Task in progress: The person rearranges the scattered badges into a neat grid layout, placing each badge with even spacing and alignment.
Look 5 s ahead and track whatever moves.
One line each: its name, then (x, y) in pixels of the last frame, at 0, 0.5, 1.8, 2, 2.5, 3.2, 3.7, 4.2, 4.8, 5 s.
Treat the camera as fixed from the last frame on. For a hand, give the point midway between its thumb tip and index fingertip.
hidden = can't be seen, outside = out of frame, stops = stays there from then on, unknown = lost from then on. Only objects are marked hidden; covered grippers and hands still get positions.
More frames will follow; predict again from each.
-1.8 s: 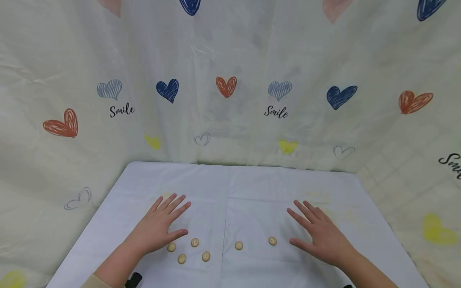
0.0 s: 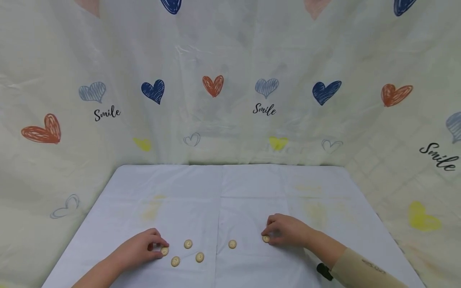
round tan badge: (266, 238) (266, 237) (251, 206) (248, 203) stops
right hand: (272, 241) (272, 240) (257, 208) (254, 205) (251, 203) (257, 208) (259, 216) (247, 237) (238, 247) (238, 247)

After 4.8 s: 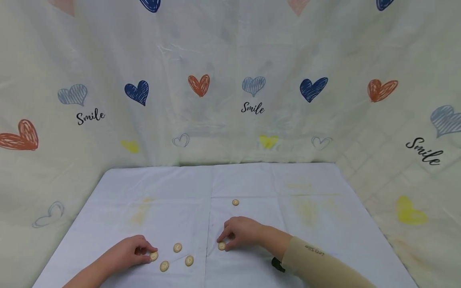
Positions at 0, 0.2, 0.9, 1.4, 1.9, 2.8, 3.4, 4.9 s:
round tan badge: (222, 246) (222, 246) (222, 238) (236, 218) (252, 204) stops
right hand: (228, 248) (227, 249) (228, 240) (242, 220) (257, 206) (260, 203) (255, 209) (192, 264)

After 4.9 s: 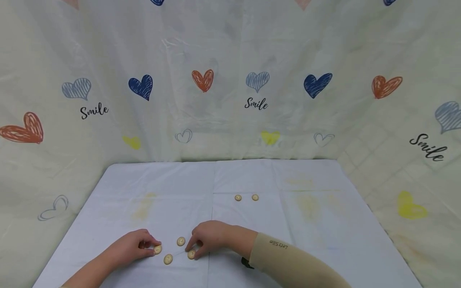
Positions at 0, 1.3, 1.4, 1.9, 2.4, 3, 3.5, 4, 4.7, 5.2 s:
round tan badge: (192, 254) (210, 232) (217, 225) (257, 203) (269, 199) stops
right hand: (196, 257) (216, 235) (223, 228) (262, 206) (275, 201) (275, 200) (277, 200) (263, 206) (228, 216) (192, 233)

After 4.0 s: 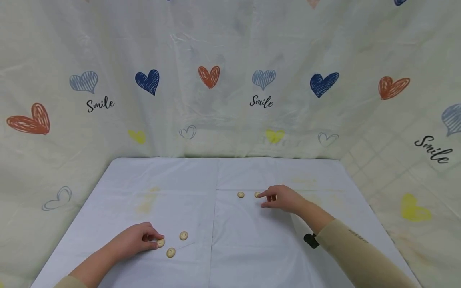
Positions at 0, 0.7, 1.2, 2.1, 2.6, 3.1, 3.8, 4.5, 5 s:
round tan badge: (184, 235) (184, 235) (184, 235) (184, 236) (185, 236) (186, 237) (195, 226) (249, 207) (275, 205)
right hand: (266, 204) (231, 213) (196, 229) (190, 239) (192, 239) (192, 239) (201, 228) (255, 210) (281, 208)

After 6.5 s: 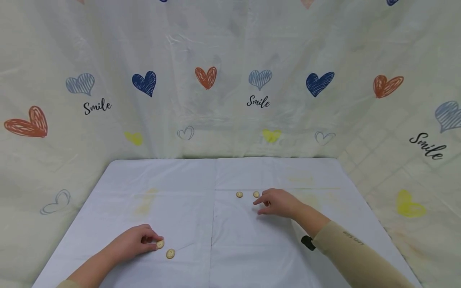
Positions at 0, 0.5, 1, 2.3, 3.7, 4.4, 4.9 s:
round tan badge: (170, 254) (170, 254) (170, 254) (175, 255) (248, 208) (259, 205) (257, 205)
right hand: (263, 211) (231, 222) (189, 246) (180, 259) (254, 211) (265, 207) (265, 206)

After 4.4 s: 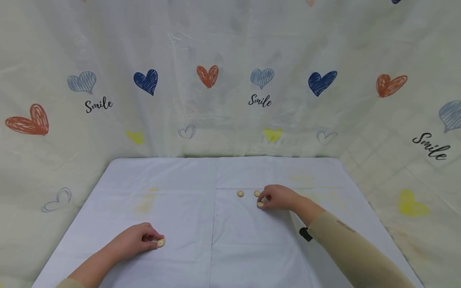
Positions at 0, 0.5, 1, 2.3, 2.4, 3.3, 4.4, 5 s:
round tan badge: (161, 242) (161, 242) (161, 242) (161, 243) (161, 243) (172, 229) (241, 203) (241, 203)
left hand: (166, 244) (167, 244) (167, 244) (168, 245) (167, 246) (178, 231) (247, 204) (246, 204)
right hand: (267, 207) (266, 205) (280, 203) stops

